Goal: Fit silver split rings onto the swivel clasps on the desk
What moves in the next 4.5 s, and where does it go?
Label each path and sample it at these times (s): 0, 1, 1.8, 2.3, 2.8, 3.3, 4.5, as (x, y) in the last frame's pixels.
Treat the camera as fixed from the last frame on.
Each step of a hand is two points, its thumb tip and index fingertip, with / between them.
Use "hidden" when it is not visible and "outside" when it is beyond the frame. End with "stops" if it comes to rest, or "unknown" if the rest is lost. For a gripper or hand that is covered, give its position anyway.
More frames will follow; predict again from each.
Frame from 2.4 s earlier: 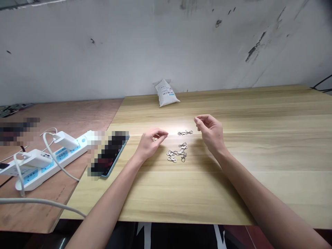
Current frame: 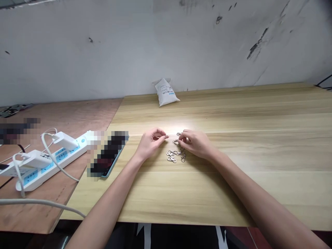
silver swivel clasp: (177, 142) (175, 135) (174, 137) (172, 137) (170, 137) (170, 138) (173, 136)
left hand: (168, 137)/(167, 137) (170, 139)/(170, 139) (173, 140)/(172, 138) (175, 142)/(173, 141) (171, 139)/(170, 132) (168, 135)/(168, 137) (169, 136)/(170, 136)
right hand: (179, 141)/(181, 144) (178, 135)/(177, 138) (172, 139)/(170, 140) (172, 141)/(171, 146) (170, 140)/(168, 143) (173, 139)/(168, 143) (176, 134)/(173, 139)

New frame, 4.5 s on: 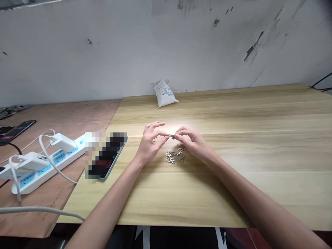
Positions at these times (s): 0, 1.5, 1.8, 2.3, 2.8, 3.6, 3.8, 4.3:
silver swivel clasp: (172, 136) (179, 135) stops
silver split ring: (169, 136) (177, 134) (177, 134) (179, 134) (179, 134) (179, 134) (179, 134) hidden
left hand: (168, 137)/(169, 136) (165, 141)/(166, 141) (166, 141)/(166, 142) (165, 141)/(166, 142) (161, 138)/(162, 138) (159, 138)/(161, 135) (161, 138)/(162, 139) (166, 141)/(166, 142)
right hand: (175, 135)/(172, 140) (181, 136)/(179, 134) (179, 134)/(179, 136) (187, 133)/(188, 137) (182, 145)/(182, 146) (181, 145)/(181, 147) (180, 145)/(180, 147) (178, 143)/(177, 146)

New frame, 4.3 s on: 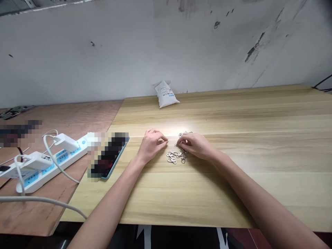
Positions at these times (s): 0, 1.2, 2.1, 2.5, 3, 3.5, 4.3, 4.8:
silver swivel clasp: (178, 145) (174, 140) (172, 138) (173, 140) (181, 138) (177, 141) (177, 141) hidden
silver swivel clasp: hidden hidden hidden hidden (183, 152) (182, 153) (179, 148) (176, 143)
silver split ring: (168, 141) (172, 140) (171, 138) (170, 139) (180, 140) (176, 140) (176, 140) hidden
silver split ring: hidden hidden hidden hidden hidden (163, 140) (167, 144) (171, 138)
left hand: (167, 142)/(167, 143) (173, 144)/(173, 143) (173, 140)/(172, 137) (169, 139)/(170, 140) (157, 137)/(157, 134) (158, 136)/(158, 138) (166, 145)/(166, 146) (169, 140)/(172, 141)
right hand: (179, 144)/(178, 147) (175, 140)/(175, 142) (173, 140)/(168, 140) (174, 141)/(173, 143) (183, 136)/(180, 134) (186, 151)/(187, 155) (181, 147)/(181, 150) (176, 143)/(175, 144)

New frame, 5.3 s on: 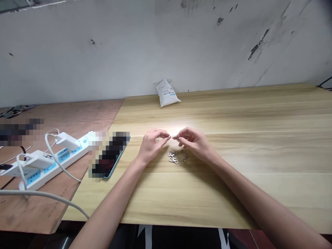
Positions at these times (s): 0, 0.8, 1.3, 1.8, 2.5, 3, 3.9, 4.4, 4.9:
right hand: (177, 138)/(178, 139) (179, 137)/(175, 137) (179, 137)/(175, 138) (180, 137)/(176, 138) (179, 137)/(172, 139) (174, 141)/(173, 145) (175, 138)/(171, 142) (177, 139)/(173, 142) (177, 138)/(175, 144)

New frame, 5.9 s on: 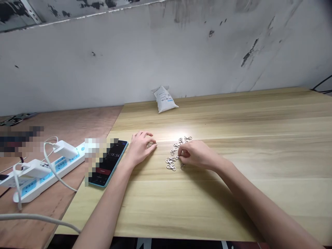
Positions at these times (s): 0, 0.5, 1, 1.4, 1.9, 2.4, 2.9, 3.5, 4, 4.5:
silver swivel clasp: (177, 158) (178, 151) (178, 151) (172, 147) (171, 146) (172, 144) (172, 144) (171, 144) (172, 147) (171, 147)
silver split ring: hidden hidden (162, 142) (168, 145) (170, 146) (170, 144) (168, 144) (168, 144) (168, 147) (167, 147)
left hand: (155, 144)/(156, 144) (157, 141)/(157, 145) (161, 141)/(162, 143) (166, 146)/(169, 146) (169, 148)/(170, 141) (170, 146)/(171, 146) (166, 145)/(166, 146) (165, 146)/(166, 147) stops
right hand: (184, 156)/(183, 159) (182, 150)/(182, 154) (183, 152)/(180, 154) (175, 148)/(175, 150) (172, 148)/(172, 151) (172, 144)/(172, 147) (174, 146)/(171, 146) (174, 146)/(171, 147) (175, 147)/(174, 150) (175, 148)/(173, 151)

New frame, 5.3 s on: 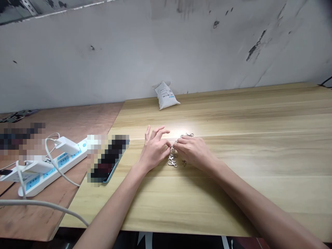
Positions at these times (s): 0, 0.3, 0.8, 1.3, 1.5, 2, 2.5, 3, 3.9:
silver split ring: (172, 146) (170, 145) (170, 144) (170, 143) (170, 143) (170, 144) (171, 143) (171, 141) (169, 139)
left hand: (169, 147)/(170, 149) (167, 144)/(168, 146) (167, 144)/(168, 145) (167, 144)/(167, 145) (167, 143)/(167, 145) (167, 143)/(167, 145) (168, 144)/(169, 146) (169, 140)/(168, 142) (166, 140)/(168, 140)
right hand: (177, 146)/(178, 151) (177, 146)/(180, 152) (177, 144)/(177, 148) (177, 143)/(176, 147) (177, 143)/(177, 147) (177, 143)/(178, 149) (177, 144)/(177, 149) (176, 143)/(175, 146) (176, 142)/(175, 145)

